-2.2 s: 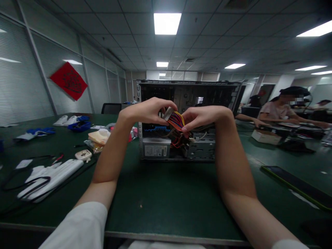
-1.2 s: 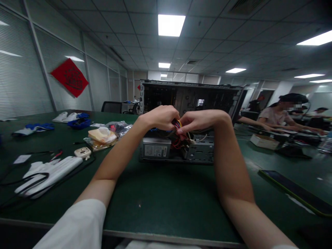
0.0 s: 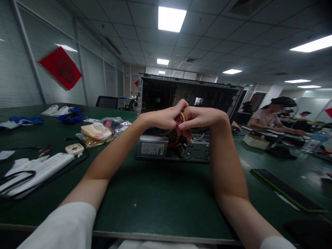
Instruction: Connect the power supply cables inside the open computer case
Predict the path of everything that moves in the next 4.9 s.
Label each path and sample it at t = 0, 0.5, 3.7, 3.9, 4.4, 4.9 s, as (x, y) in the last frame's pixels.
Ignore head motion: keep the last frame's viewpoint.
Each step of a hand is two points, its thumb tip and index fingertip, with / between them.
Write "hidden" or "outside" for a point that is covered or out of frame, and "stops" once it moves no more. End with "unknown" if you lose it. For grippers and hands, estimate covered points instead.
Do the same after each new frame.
multicolored power cable bundle with white connector: (180, 119) (173, 125) hidden hidden hidden hidden
left hand: (180, 128)/(187, 114) (166, 135)/(168, 129) unknown
right hand: (178, 130)/(183, 139) (180, 133)/(184, 136) (152, 115)/(154, 116) (151, 114)/(153, 115) (150, 115)/(153, 115) (151, 111)/(153, 114)

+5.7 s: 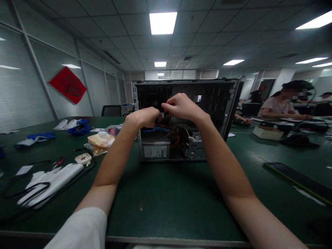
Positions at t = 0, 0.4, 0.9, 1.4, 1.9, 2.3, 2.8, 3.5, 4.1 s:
multicolored power cable bundle with white connector: (164, 118) (164, 119) (162, 121) (166, 121) (167, 120) (167, 117) (170, 117) (170, 121) (173, 122)
left hand: (152, 125)/(159, 125) (154, 124)/(158, 128) (155, 124)/(156, 127) (166, 127)/(166, 124) (164, 125)/(172, 116) (166, 124)/(175, 110) (169, 126)/(178, 107) (179, 117)/(186, 112) (179, 107)/(167, 119)
right hand: (163, 105)/(167, 114) (163, 113)/(169, 119) (161, 122)/(163, 125) (164, 124)/(171, 129) (175, 134)/(175, 135) (170, 134)/(172, 138) (170, 134)/(171, 138) (167, 136)/(164, 140) (174, 132)/(177, 142)

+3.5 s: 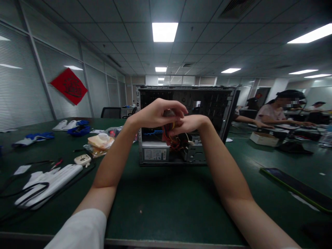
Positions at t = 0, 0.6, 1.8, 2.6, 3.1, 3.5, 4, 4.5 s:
multicolored power cable bundle with white connector: (171, 124) (174, 126) hidden hidden hidden (166, 122) (166, 126) (177, 132)
left hand: (180, 121)/(187, 116) (180, 112)/(168, 122) (153, 108)/(148, 113) (156, 110)/(152, 115) (161, 121)/(163, 124) (156, 122)/(162, 126) (155, 129)/(159, 130) (177, 127)/(177, 129)
right hand: (167, 139)/(165, 143) (175, 136)/(177, 145) (155, 122)/(157, 123) (152, 121)/(154, 122) (154, 120)/(153, 123) (163, 112)/(168, 120) (164, 111)/(170, 120) (169, 104)/(167, 120)

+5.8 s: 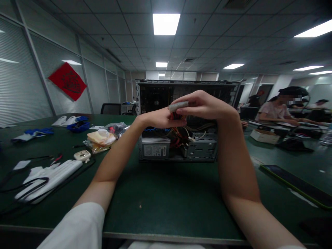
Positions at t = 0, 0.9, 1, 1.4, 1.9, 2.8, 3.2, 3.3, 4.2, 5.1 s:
multicolored power cable bundle with white connector: (177, 113) (172, 126) (171, 125) (167, 124) hidden hidden (178, 118) (178, 117) (201, 118) (179, 106)
left hand: (187, 124)/(182, 123) (172, 112)/(177, 113) unknown
right hand: (176, 114)/(168, 110) (163, 94)/(160, 102) (159, 99)/(154, 106) (150, 108)/(147, 101) (157, 98)/(150, 100) (160, 101)/(164, 116) (187, 74)/(167, 104) (179, 88)/(166, 105) (125, 166)/(132, 157) (102, 178)/(107, 178)

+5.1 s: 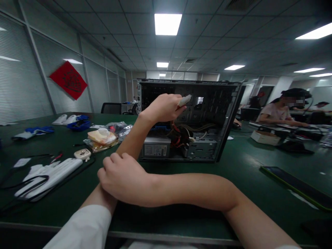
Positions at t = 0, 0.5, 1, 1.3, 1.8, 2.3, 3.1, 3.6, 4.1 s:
multicolored power cable bundle with white connector: (181, 106) (178, 106) (182, 107) (175, 109) (170, 112) (169, 111) (163, 113) (156, 117) (156, 117)
left hand: (184, 108)/(182, 107) (183, 108)/(176, 107) (187, 111)/(180, 110) (186, 113)/(184, 110) (179, 109)/(178, 106) (173, 102)/(173, 97) (161, 93)/(156, 98) (163, 93)/(152, 102) (163, 93)/(152, 103)
right hand: (102, 176)/(107, 177) (95, 175)/(105, 171) (101, 172)/(108, 171) (110, 186)/(126, 179) (173, 125)/(176, 129) (167, 120)/(166, 129) (162, 116)/(169, 122) (156, 119)/(159, 119) (156, 118)/(158, 118)

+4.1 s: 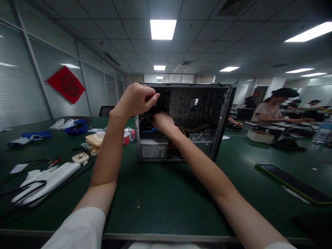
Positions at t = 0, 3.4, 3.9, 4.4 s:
right hand: (153, 120)/(155, 121) (155, 115)/(155, 114) (157, 113)/(158, 110) (154, 117)/(156, 113)

